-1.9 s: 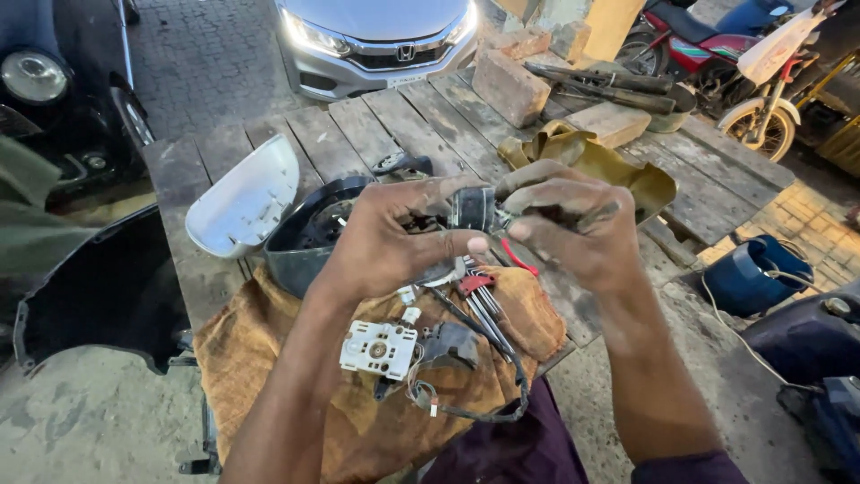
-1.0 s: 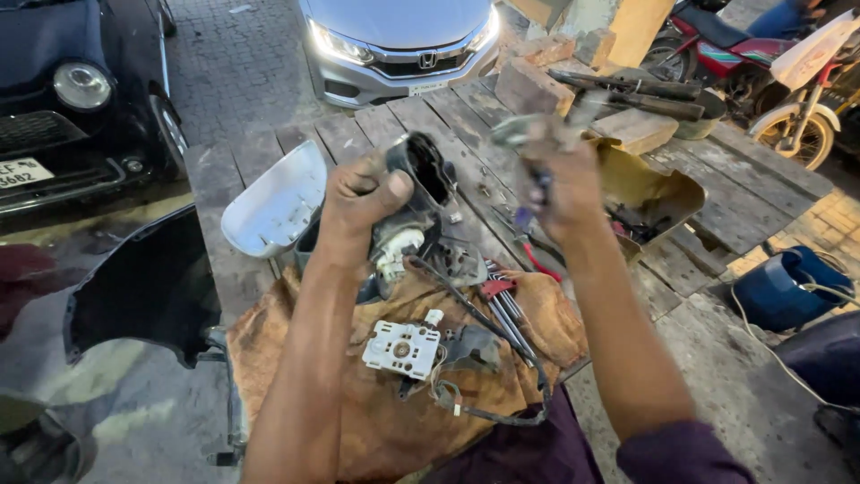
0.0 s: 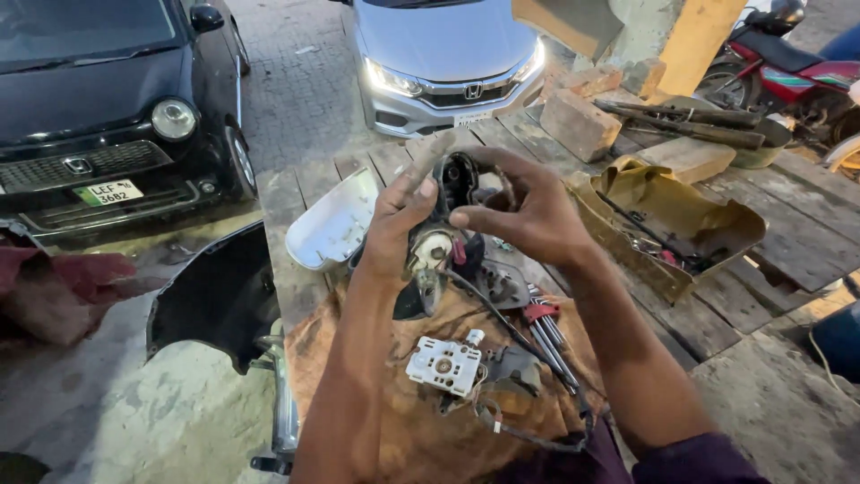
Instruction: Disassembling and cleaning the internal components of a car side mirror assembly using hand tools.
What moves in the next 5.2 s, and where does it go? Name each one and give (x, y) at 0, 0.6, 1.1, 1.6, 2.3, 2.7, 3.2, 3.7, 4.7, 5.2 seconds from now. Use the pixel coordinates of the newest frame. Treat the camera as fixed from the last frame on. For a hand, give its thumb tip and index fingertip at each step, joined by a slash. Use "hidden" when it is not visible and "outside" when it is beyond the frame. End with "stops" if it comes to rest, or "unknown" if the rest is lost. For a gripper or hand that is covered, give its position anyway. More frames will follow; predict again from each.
black plastic motor cover: (457, 177) (479, 198) (479, 198) hidden hidden hidden hidden hidden hidden hidden
mirror folding gearbox with white top: (431, 250) (441, 235) (458, 231) (487, 206) (505, 193) (505, 192) (494, 200) (499, 203) stops
left hand: (441, 173)/(452, 136) (423, 129)/(422, 164) (429, 156)/(454, 184) (477, 216)/(461, 186) (503, 212)/(484, 187) (513, 213)/(487, 183) (501, 212)/(482, 182) (515, 230)/(494, 180) (529, 230)/(497, 174) (529, 229)/(495, 172)
right hand: (459, 220)/(459, 159) (481, 229)/(502, 223) (493, 229)/(500, 219) (485, 212)/(487, 186) (508, 203)/(517, 180) (519, 197)/(522, 179) (507, 201)/(519, 180) (505, 207)/(515, 182) stops

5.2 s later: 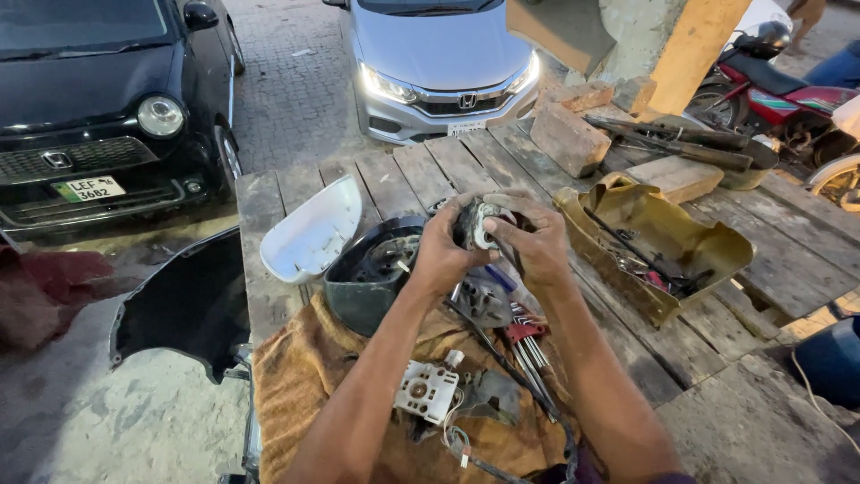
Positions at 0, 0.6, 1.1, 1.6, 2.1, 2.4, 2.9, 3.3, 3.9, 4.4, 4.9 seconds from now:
mirror folding gearbox with white top: (478, 226) (477, 225) (466, 223) (467, 223) (468, 222) (456, 218) (453, 212) (456, 220) (463, 216) (440, 222) (432, 218)
small metal electric motor: (492, 211) (489, 210) (486, 213) (486, 213) (488, 213) (516, 204) (529, 191) (505, 221) (504, 241) (503, 257) (490, 252)
left hand: (512, 249)/(479, 188) (507, 246)/(469, 191) (508, 237)/(470, 188) (494, 239)/(470, 192) (490, 227)/(467, 191) (482, 233)/(462, 190) (473, 219)/(462, 182) (468, 239)/(474, 195) (476, 235)/(478, 194) (428, 188)/(445, 192) (415, 186)/(422, 190)
right hand: (484, 221)/(494, 199) (484, 213)/(494, 195) (481, 214)/(488, 200) (481, 221)/(488, 209) (481, 218)/(486, 212) (496, 210)/(505, 202) (519, 199)/(521, 188) (509, 224)/(518, 217) (511, 277)/(523, 271) (498, 255)/(500, 256) (455, 286)/(449, 255)

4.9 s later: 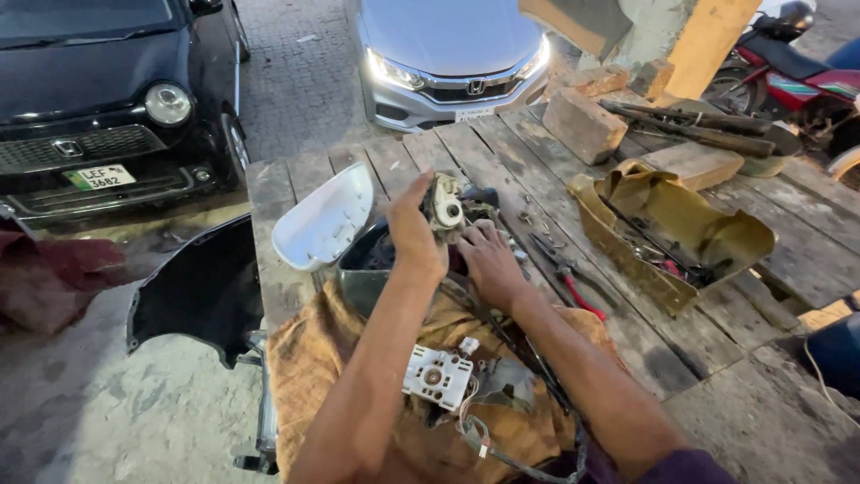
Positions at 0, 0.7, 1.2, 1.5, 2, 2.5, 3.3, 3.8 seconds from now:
mirror folding gearbox with white top: (445, 206) (439, 213) (456, 226) (461, 219) (464, 216) (466, 218) (460, 215) (455, 210)
red-handled screwdriver: (457, 259) (556, 200) (532, 204) (531, 200) (547, 190) (542, 194) (532, 191) (525, 196)
left hand: (428, 173)/(434, 177) (429, 177)/(456, 182) (449, 179)/(480, 190) (450, 174)/(471, 189) (450, 186)/(460, 206) (446, 191)/(454, 209) (444, 184)/(458, 207) (434, 181)/(455, 189)
right hand: (466, 275)/(460, 244) (582, 174)/(578, 175) (540, 183)/(543, 171) (535, 185)/(542, 170) (553, 185)/(604, 161) (544, 185)/(599, 153) (555, 177)/(576, 152) (549, 189)/(582, 161)

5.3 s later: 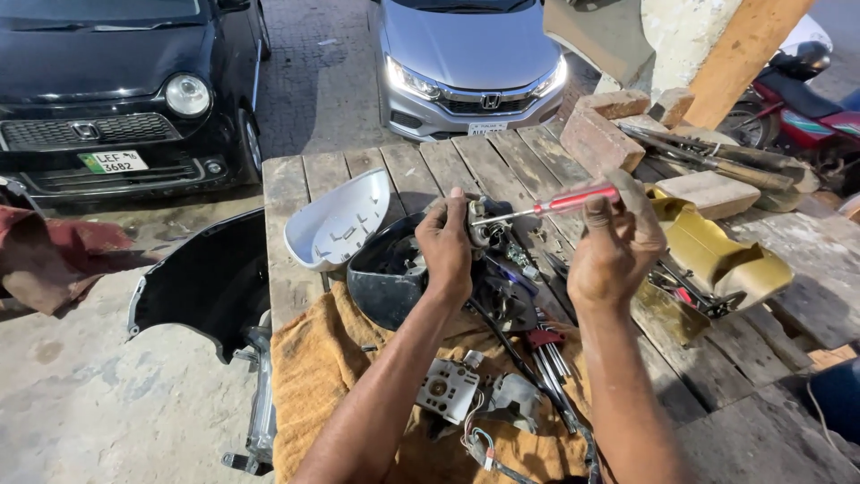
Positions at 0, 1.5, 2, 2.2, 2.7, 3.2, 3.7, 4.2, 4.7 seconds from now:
right hand: (595, 199)/(620, 171) (613, 197)/(621, 164) (607, 200)/(619, 179) (618, 191)/(619, 164) (612, 197)/(619, 175) (615, 196)/(625, 169) (611, 202)/(626, 181) (625, 199)/(634, 174) (617, 200)/(627, 179)

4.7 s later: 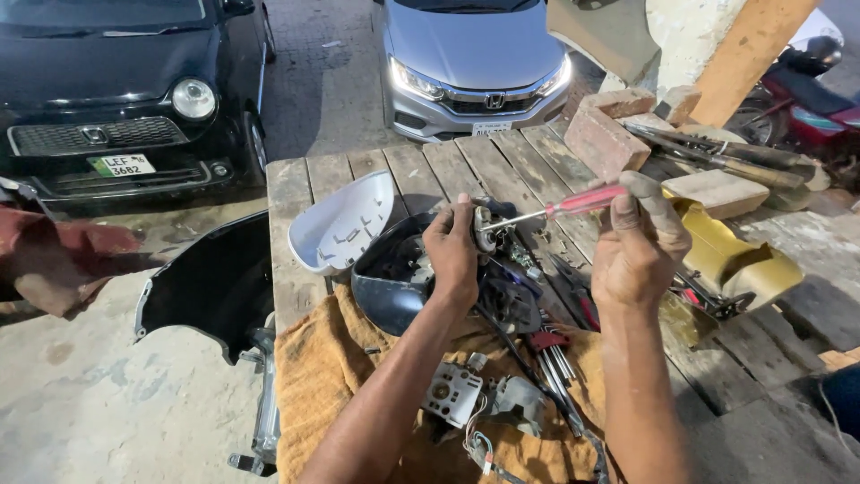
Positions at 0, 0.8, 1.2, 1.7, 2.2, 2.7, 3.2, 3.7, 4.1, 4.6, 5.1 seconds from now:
mirror folding gearbox with white top: (481, 229) (486, 223) (494, 228) (491, 226) (480, 225) (466, 218) (470, 229) (474, 230) (471, 229) stops
red-handled screwdriver: (556, 208) (524, 248) (530, 247) (546, 236) (552, 241) (606, 193) (584, 211) (564, 221) (556, 221) (549, 220) (549, 213)
left hand: (463, 202)/(483, 214) (468, 200)/(481, 214) (480, 196)/(491, 213) (476, 191)/(486, 210) (459, 196)/(473, 200) (453, 187)/(458, 181) (457, 188)/(477, 195) (460, 189)/(476, 198) (461, 188)/(476, 203) (455, 187)/(471, 200) (453, 189)/(470, 201)
right hand: (620, 200)/(631, 178) (494, 236)/(501, 224) (496, 230)/(505, 227) (512, 234)/(518, 233) (546, 246)/(553, 256) (581, 165)/(568, 165) (662, 215)/(647, 176) (619, 231)/(612, 192) (582, 218)/(609, 168) (573, 215)/(615, 184) (572, 206)/(610, 171)

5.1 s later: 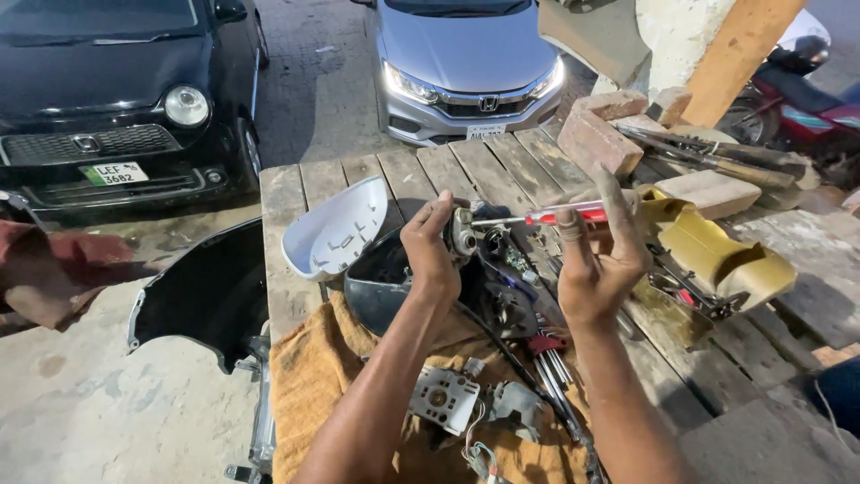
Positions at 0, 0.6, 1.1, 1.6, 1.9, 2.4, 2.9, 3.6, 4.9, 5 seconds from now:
red-handled screwdriver: (542, 218) (541, 214) (545, 208) (541, 213) (541, 211) (539, 209) (529, 193) stops
left hand: (446, 194)/(463, 205) (453, 192)/(472, 208) (452, 194)/(470, 208) (454, 199)/(469, 214) (455, 196)/(475, 206) (454, 195)/(472, 206) (447, 192)/(460, 195) (443, 193)/(448, 190) stops
right hand: (564, 211)/(601, 176) (561, 211)/(599, 176) (558, 204)/(606, 166) (568, 212)/(605, 178) (574, 206)/(605, 176) (569, 205)/(596, 169) (571, 178)/(587, 151) (570, 172)/(585, 142) (576, 171)/(589, 154) (576, 174)/(589, 154)

